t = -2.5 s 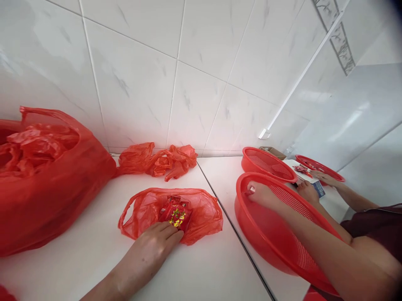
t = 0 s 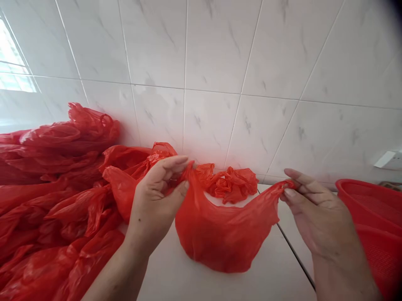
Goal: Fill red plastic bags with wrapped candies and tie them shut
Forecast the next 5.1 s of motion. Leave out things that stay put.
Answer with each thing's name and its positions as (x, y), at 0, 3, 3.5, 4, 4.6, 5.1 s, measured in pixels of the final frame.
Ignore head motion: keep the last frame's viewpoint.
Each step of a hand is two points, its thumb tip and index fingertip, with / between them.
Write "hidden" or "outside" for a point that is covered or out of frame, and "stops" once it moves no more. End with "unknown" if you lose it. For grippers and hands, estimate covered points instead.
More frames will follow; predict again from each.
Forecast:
red plastic bag with candies: (223, 230) hidden (149, 236) (53, 224) (80, 217) (80, 217)
red plastic bag: (204, 176) (204, 176) (204, 176) (204, 176) (204, 176) (202, 166)

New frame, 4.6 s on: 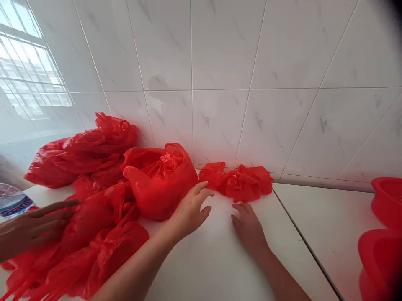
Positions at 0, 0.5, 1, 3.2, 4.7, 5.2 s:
red plastic bag: (212, 176) (211, 165) (237, 190) (240, 212) (232, 226) (226, 240)
left hand: (206, 207)/(213, 198) (213, 187)/(212, 174) (219, 223)/(228, 204) (218, 219)/(214, 195) (199, 190)/(193, 179) (199, 234)/(213, 222)
right hand: (236, 215)/(232, 206) (238, 215)/(235, 204) (236, 208)/(235, 220) (268, 206)/(262, 201) (241, 224)/(245, 229) (246, 247)/(235, 232)

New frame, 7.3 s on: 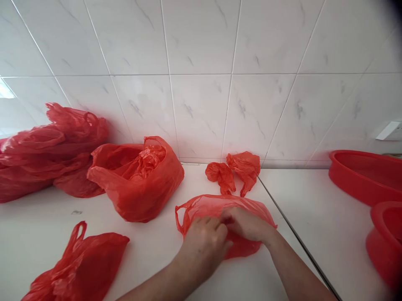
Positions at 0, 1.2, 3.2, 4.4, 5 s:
handful of red wrapped candies: hidden hidden (395, 209) (222, 219) (222, 219)
right hand: (229, 224)/(224, 228) outside/(383, 258) (382, 223)/(372, 209) unknown

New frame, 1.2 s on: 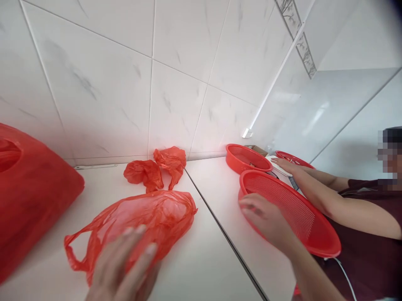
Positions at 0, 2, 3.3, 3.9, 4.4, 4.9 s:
handful of red wrapped candies: hidden (245, 177) (146, 226) stops
small bunch of dark red wrapped candies: hidden hidden hidden hidden (251, 194) (171, 203)
right hand: (247, 208)/(241, 205) (241, 186)/(238, 180) unknown

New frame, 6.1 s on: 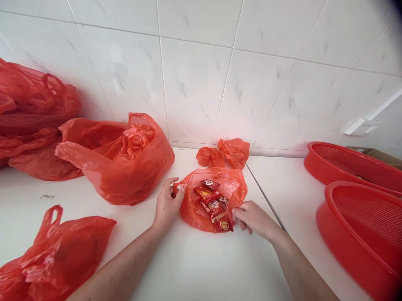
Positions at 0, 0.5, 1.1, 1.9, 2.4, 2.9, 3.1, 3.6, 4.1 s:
red plastic bag: (212, 199) (211, 200) (215, 197) (220, 199) (235, 241) (240, 243) (239, 241) (236, 240) (248, 226)
left hand: (184, 187)/(179, 180) (184, 187)/(179, 181) (181, 186)/(175, 177) (183, 129)/(171, 117) (224, 187)/(237, 174) (237, 207)/(244, 206) (225, 191)/(228, 197) (226, 192)/(226, 198) (253, 262)/(256, 285)
right hand: (234, 212)/(239, 225) (232, 223)/(240, 231) (265, 182)/(262, 193) (309, 156)/(308, 159) (246, 195)/(236, 171) (241, 179)/(242, 201) (254, 182)/(229, 189) (237, 189)/(228, 182) (244, 178)/(238, 177)

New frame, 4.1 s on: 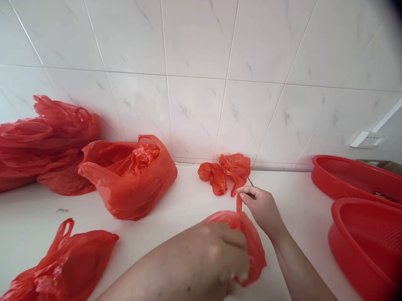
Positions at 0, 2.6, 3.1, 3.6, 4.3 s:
red plastic bag: (242, 242) (28, 230) stops
red plastic bag: (212, 176) (212, 176) (203, 194) (205, 195) (211, 201)
left hand: (241, 278)/(239, 299) (103, 216)/(89, 197) (209, 222)/(199, 198) (178, 200)/(179, 202) (185, 203)/(193, 208)
right hand: (242, 193)/(237, 193) (220, 200)/(217, 189) (208, 224)/(203, 215) (238, 201)/(236, 207) (238, 198)/(232, 196)

